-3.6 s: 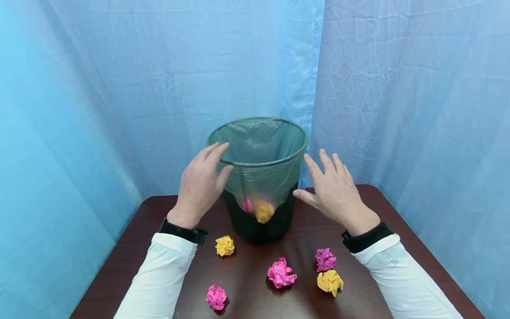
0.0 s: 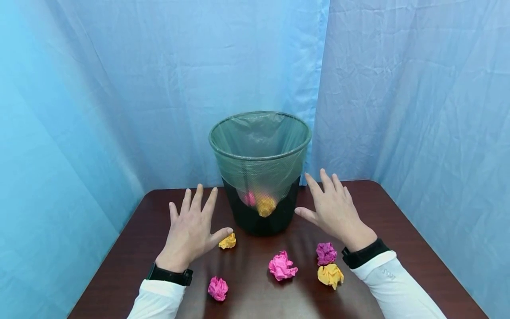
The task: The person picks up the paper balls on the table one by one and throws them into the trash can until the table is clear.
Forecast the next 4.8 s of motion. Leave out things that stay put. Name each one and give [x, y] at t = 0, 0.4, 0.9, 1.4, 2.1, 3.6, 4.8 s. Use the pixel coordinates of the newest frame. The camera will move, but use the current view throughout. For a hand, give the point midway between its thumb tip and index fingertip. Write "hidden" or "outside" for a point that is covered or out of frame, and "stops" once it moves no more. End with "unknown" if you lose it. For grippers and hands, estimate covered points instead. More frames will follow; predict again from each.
large pink paper ball: [282, 266] [282, 266] [282, 266] [282, 266] [282, 266] [277, 265] [282, 248]
right hand: [304, 192] [304, 199] [299, 208] [292, 216] [279, 235] [275, 267] [282, 250]

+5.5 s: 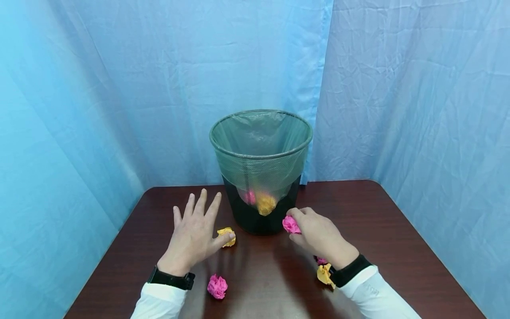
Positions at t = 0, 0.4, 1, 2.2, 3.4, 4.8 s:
large pink paper ball: [292, 225] [294, 215] [298, 203] [308, 176] [316, 149] [290, 137]
right hand: [291, 226] [292, 217] [296, 203] [306, 176] [313, 150] [289, 138]

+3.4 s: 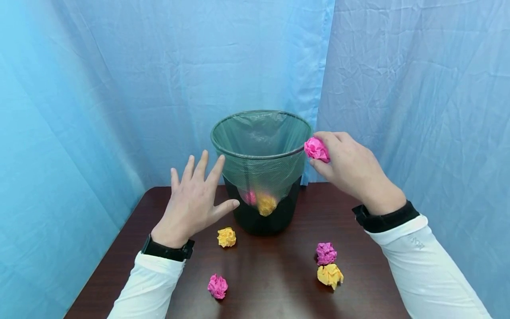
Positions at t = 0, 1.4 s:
large pink paper ball: [316, 150] [291, 138]
right hand: [314, 151] [290, 139]

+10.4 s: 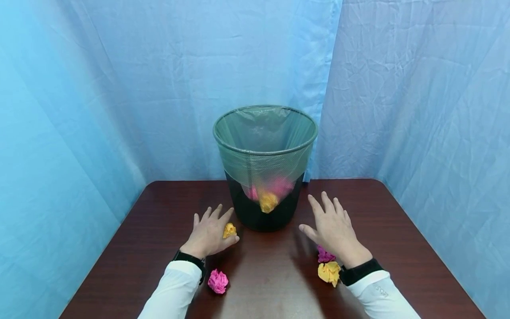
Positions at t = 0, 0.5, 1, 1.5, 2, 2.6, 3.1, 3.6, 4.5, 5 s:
small yellow paper ball: [229, 231] [229, 231] [229, 231] [229, 231] [231, 236] [229, 238] [227, 234] [222, 227] [219, 213] [213, 202]
left hand: [237, 223] [237, 225] [236, 230] [235, 233] [234, 234] [233, 235] [230, 231] [226, 226] [222, 212] [218, 199]

